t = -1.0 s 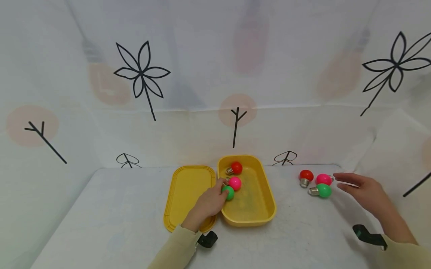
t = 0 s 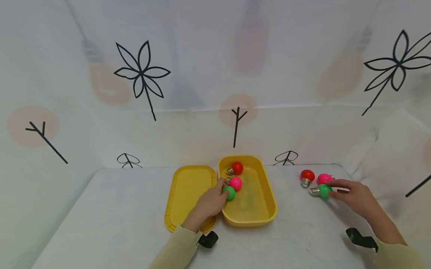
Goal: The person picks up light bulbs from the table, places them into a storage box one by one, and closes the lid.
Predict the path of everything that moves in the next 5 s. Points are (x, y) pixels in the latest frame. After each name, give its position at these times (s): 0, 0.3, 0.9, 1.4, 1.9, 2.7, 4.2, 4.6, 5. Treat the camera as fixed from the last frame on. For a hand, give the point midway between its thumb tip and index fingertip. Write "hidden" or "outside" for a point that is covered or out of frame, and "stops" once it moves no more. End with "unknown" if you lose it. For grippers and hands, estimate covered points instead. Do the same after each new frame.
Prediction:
green light bulb: (323, 191) (322, 193) (320, 194) (320, 194) (319, 194) (320, 194) (318, 193) (314, 194) (310, 195)
right hand: (335, 190) (332, 192) (329, 194) (328, 195) (327, 194) (329, 194) (325, 194) (322, 195) (317, 196)

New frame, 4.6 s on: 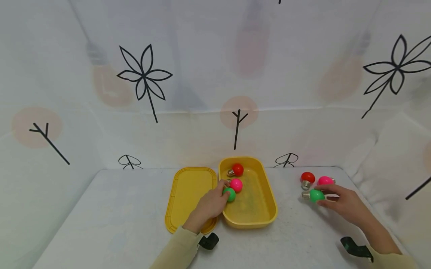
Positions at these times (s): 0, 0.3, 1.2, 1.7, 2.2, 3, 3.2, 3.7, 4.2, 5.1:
green light bulb: (315, 196) (310, 197) (303, 197) (299, 195) (294, 194) (290, 192) (288, 191) (282, 188) (275, 187) (264, 183)
right hand: (322, 197) (317, 198) (310, 198) (306, 197) (301, 195) (297, 193) (295, 192) (289, 190) (283, 188) (271, 185)

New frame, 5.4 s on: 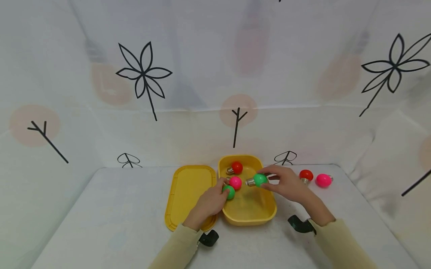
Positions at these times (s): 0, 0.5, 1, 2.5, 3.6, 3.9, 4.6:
green light bulb: (258, 180) (253, 180) (245, 183) (242, 186) (243, 188) stops
right hand: (265, 181) (258, 181) (251, 182) (248, 186) stops

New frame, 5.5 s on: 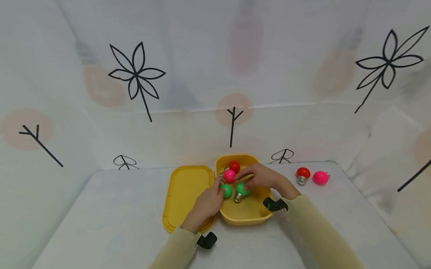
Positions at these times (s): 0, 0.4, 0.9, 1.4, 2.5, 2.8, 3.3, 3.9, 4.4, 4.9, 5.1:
right hand: (245, 186) (245, 182) (246, 176) (249, 173) (266, 168) (274, 167) (293, 167) (309, 168) (311, 171) (311, 173) (311, 174)

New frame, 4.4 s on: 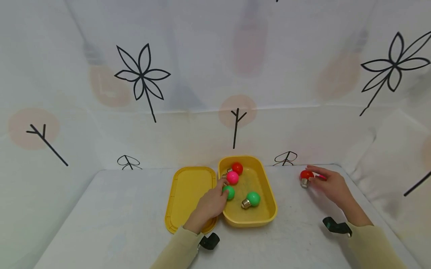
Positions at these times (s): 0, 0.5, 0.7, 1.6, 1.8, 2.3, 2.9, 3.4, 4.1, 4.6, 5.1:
right hand: (315, 173) (315, 176) (315, 177) (312, 183) stops

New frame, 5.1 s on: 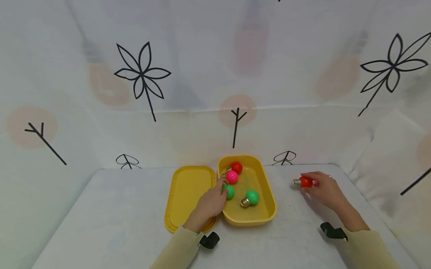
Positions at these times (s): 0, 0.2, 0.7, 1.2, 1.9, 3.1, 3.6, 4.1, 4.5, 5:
red light bulb: (304, 182) (304, 182) (302, 181) (299, 179) (297, 179) (290, 181) (287, 181) (285, 180) (283, 179) (278, 178)
right hand: (309, 184) (309, 183) (307, 182) (304, 180) (302, 180) (295, 182) (292, 181) (291, 181) (289, 180) (284, 180)

